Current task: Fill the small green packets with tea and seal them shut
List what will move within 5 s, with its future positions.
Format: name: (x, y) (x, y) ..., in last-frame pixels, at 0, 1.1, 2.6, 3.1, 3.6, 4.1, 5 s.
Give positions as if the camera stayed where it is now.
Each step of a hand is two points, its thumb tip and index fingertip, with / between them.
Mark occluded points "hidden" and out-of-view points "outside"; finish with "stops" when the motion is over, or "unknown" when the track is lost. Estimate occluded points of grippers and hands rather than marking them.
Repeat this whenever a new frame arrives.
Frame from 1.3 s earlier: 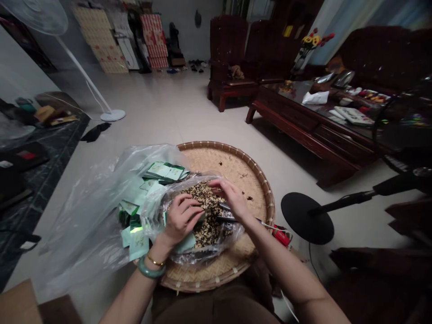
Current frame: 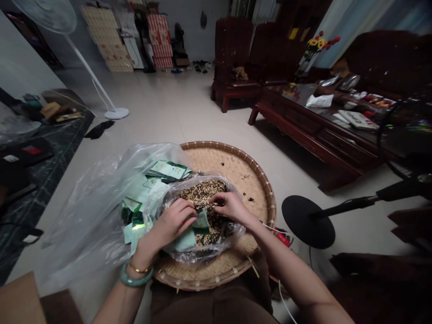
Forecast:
small green tea packet: (200, 221) (201, 214) (201, 217) (203, 216) (205, 215) stops
left hand: (195, 218)/(198, 216) (200, 220)/(202, 218) (203, 222)/(200, 222) (203, 221)/(203, 220) (203, 217)/(203, 202) (205, 217)/(204, 212) (207, 216)/(204, 202)
right hand: (215, 208)/(210, 204) (210, 215)/(204, 216) (205, 225)/(208, 227) (204, 217)/(202, 212) (210, 216)/(209, 216) (206, 221)/(208, 222) (206, 213)/(207, 206)

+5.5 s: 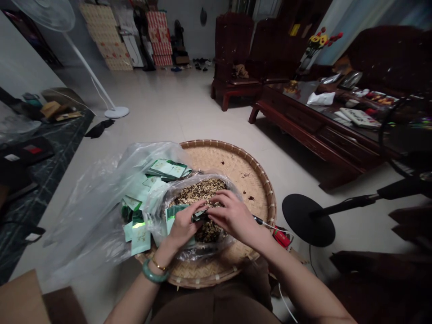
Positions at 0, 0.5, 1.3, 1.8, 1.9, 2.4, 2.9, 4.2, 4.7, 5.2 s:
small green tea packet: (200, 214) (198, 216) (202, 217) (198, 216) (197, 216) (197, 214) (202, 212) (200, 224) stops
left hand: (202, 217)/(207, 202) (200, 220)/(205, 201) (203, 220)/(204, 200) (203, 219)/(201, 196) (204, 219)/(201, 196) (203, 220)/(204, 205) (202, 209)/(199, 217) (206, 210)/(205, 208) (206, 213)/(207, 210) (211, 218)/(209, 215)
right hand: (209, 216)/(206, 216) (207, 219)/(205, 216) (216, 194)/(213, 194) (207, 215)/(201, 211) (207, 216)/(201, 212) (205, 216)/(206, 215) (204, 208)/(202, 201) (202, 208)/(206, 210) stops

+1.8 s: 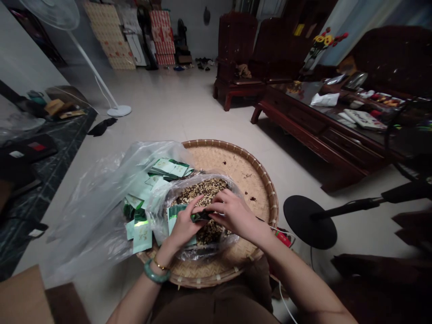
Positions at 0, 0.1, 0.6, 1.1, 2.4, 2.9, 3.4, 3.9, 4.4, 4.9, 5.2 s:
small green tea packet: (200, 216) (199, 216) (199, 214) (203, 212) (201, 224) (202, 224) (203, 224) (203, 222) (206, 225) (204, 224) (204, 222)
black hair straightener: (250, 217) (250, 217) (250, 217) (250, 217) (250, 217) (250, 217) (250, 217) (237, 213) (230, 215) (223, 209) (224, 208)
left hand: (205, 219)/(203, 196) (206, 219)/(203, 196) (205, 220)/(206, 205) (204, 209)/(201, 217) (208, 210)/(207, 208) (208, 213)/(209, 210) (213, 218)/(211, 215) (212, 217)/(210, 213) (216, 224)/(215, 219) (215, 219)/(213, 215) (213, 217)/(212, 213)
right hand: (210, 215)/(203, 211) (209, 216)/(203, 212) (207, 216)/(208, 215) (206, 208)/(204, 201) (204, 208)/(208, 210) (205, 209)/(208, 210) (207, 210)/(210, 210) (237, 221)/(234, 204) (232, 227)/(224, 210) (222, 213)/(217, 210) (223, 208)/(218, 210)

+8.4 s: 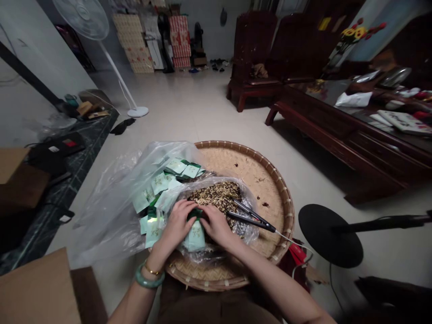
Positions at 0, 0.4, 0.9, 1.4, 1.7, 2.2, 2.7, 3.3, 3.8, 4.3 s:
small green tea packet: (195, 229) (203, 213) (210, 212) (211, 219) (211, 222) (204, 223) (203, 233) (205, 228) (212, 212) (218, 209)
left hand: (195, 215)/(199, 206) (190, 207)/(188, 208) (199, 215)/(200, 204) (209, 216)/(213, 211) (208, 217)/(213, 213) (201, 213)/(202, 213) (208, 213)/(204, 211) (210, 215)/(211, 207) (203, 206)/(203, 206) (206, 208)/(206, 206)
right hand: (202, 220)/(196, 208) (214, 210)/(213, 199) (222, 209)/(222, 196) (216, 220)/(214, 207) (214, 222)/(212, 207) (214, 223)/(213, 206) (217, 219)/(210, 207) (217, 212)/(217, 215) (219, 213)/(217, 209) (227, 209)/(216, 209)

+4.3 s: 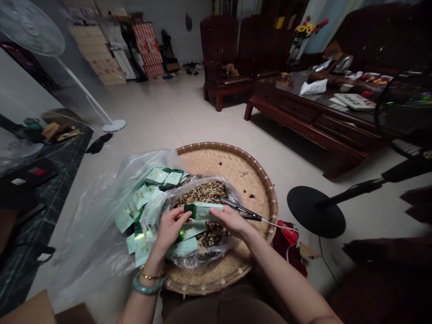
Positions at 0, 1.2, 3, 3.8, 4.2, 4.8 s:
small green tea packet: (203, 212) (201, 211) (170, 201) (186, 211) (190, 209) (192, 210)
left hand: (191, 212)/(192, 211) (198, 217)/(202, 201) (179, 201)/(173, 195) (189, 214)/(186, 200) (185, 209)/(189, 199) (189, 208)/(183, 191)
right hand: (209, 209)/(200, 212) (200, 213)/(198, 220) unknown

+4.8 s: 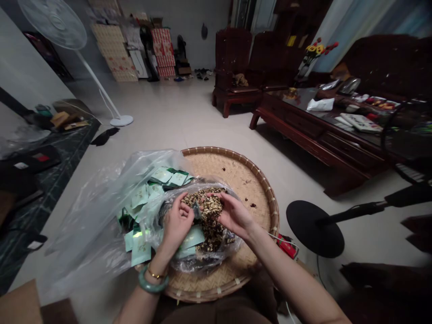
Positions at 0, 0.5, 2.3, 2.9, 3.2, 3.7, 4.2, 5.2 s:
left hand: (192, 210)/(187, 193) (194, 208)/(192, 194) (185, 206)/(183, 192) (185, 203)/(185, 188) (187, 205)/(187, 190) stops
right hand: (218, 193)/(209, 196) (208, 198)/(201, 198) (226, 199)/(220, 201) (221, 218)/(207, 202) (218, 216)/(207, 205) (214, 215)/(205, 209) (215, 204)/(211, 203) (221, 214)/(214, 209)

